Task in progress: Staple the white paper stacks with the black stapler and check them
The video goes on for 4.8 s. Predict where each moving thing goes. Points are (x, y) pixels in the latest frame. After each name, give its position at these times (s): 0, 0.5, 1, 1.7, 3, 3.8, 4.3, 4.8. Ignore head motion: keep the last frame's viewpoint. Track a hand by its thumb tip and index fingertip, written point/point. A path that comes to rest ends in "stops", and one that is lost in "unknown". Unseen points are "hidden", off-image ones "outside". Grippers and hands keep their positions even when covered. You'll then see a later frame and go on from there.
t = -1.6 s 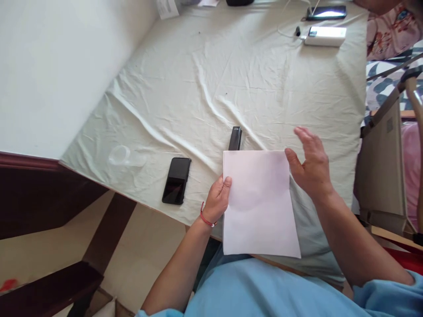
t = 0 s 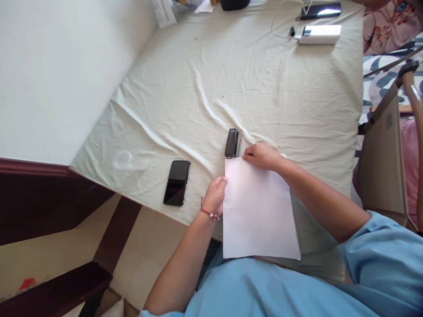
white paper stack: (260, 207) (257, 201) (258, 201) (243, 215) (245, 197) (239, 201) (244, 190) (242, 192)
left hand: (232, 176)/(230, 182) (231, 174)/(230, 181) (229, 174)/(230, 181) (206, 197)/(209, 206) (214, 212)/(216, 220) unknown
right hand: (246, 156)/(245, 161) (245, 151)/(242, 150) (241, 160)/(224, 155) (261, 167)/(261, 156) (276, 160)/(277, 158) (298, 222)/(293, 217) (279, 157)/(280, 150) (272, 166)/(276, 148)

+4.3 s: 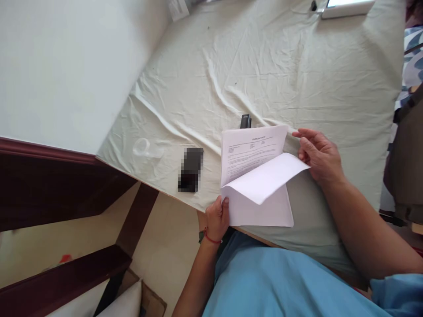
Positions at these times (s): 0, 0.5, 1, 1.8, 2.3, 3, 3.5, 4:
right hand: (298, 139)/(298, 132) (289, 150)/(293, 131) (290, 148)/(297, 146) (292, 147)/(297, 145) (297, 150)/(302, 145) (297, 160)/(293, 163) (289, 148)/(292, 131) (290, 147)/(291, 146)

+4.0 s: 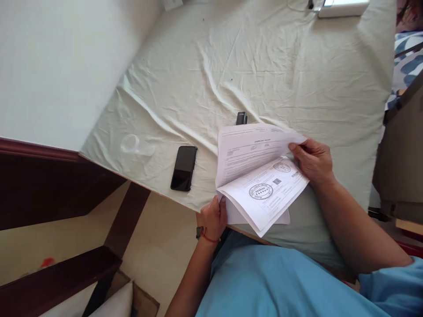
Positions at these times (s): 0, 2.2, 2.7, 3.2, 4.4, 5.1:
white paper stack: (258, 176) (252, 177) (247, 176) (243, 175) stops
right hand: (289, 147)/(289, 146) (290, 149)/(303, 146) (282, 165)/(277, 152) (285, 177)/(274, 161) (282, 157)/(286, 155) (282, 183)/(269, 172)

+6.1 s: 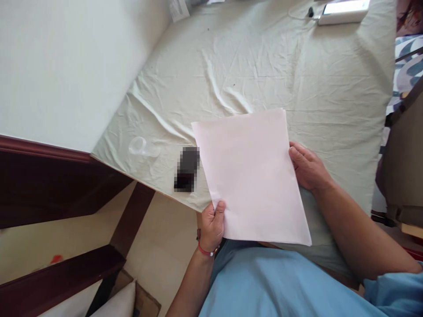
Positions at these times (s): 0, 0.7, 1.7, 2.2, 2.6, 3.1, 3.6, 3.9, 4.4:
white paper stack: (252, 178) (256, 186) (268, 202) (269, 207) (264, 194) (265, 192) (266, 191) (267, 194) (252, 199)
left hand: (222, 202)/(229, 206) (222, 176)/(226, 172) (233, 175)/(241, 173) (235, 169)/(238, 175) unknown
right hand: (287, 148)/(276, 144) (273, 166)/(268, 167) (273, 149)/(263, 128) (253, 150)/(255, 158) (255, 142)/(255, 148) (261, 138)/(258, 142) (253, 143)/(237, 140) (253, 141)/(239, 137) (268, 156)/(260, 153)

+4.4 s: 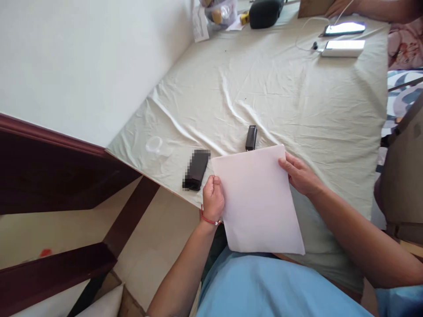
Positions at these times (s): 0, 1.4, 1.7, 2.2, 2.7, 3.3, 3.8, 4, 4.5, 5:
white paper stack: (258, 201) (257, 179) (253, 176) (252, 177) (254, 176) (260, 179) (259, 177) (257, 180) (256, 178) (260, 181)
left hand: (217, 175)/(221, 185) (225, 194)/(230, 200) (224, 193)/(227, 202) (222, 195)/(227, 198) (229, 199)/(230, 197) (228, 198)/(233, 192) (228, 197)/(232, 196) (229, 199)/(232, 196) stops
right hand: (275, 162)/(267, 160) (286, 151)/(289, 159) (285, 153)/(290, 154) (286, 159)/(290, 160) (300, 189)/(295, 193) (287, 155)/(292, 157) (291, 165)/(294, 167) (305, 178)/(301, 180) (286, 157)/(285, 155) (283, 159)/(288, 162)

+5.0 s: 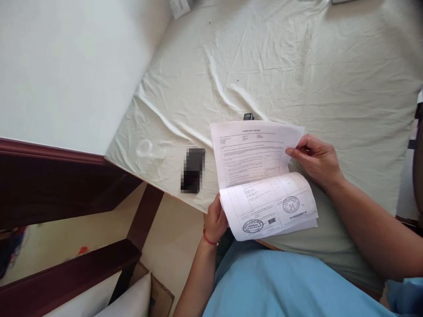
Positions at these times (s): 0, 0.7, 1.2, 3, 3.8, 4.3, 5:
white paper stack: (261, 179) (259, 175) (258, 181) (261, 183) (266, 181) (269, 182) (279, 179)
right hand: (286, 150)/(293, 153) (301, 157)/(306, 154) (295, 157)/(294, 159) (295, 161)/(288, 159) (294, 150)/(299, 150) (305, 135)/(299, 133) (302, 146)/(294, 147)

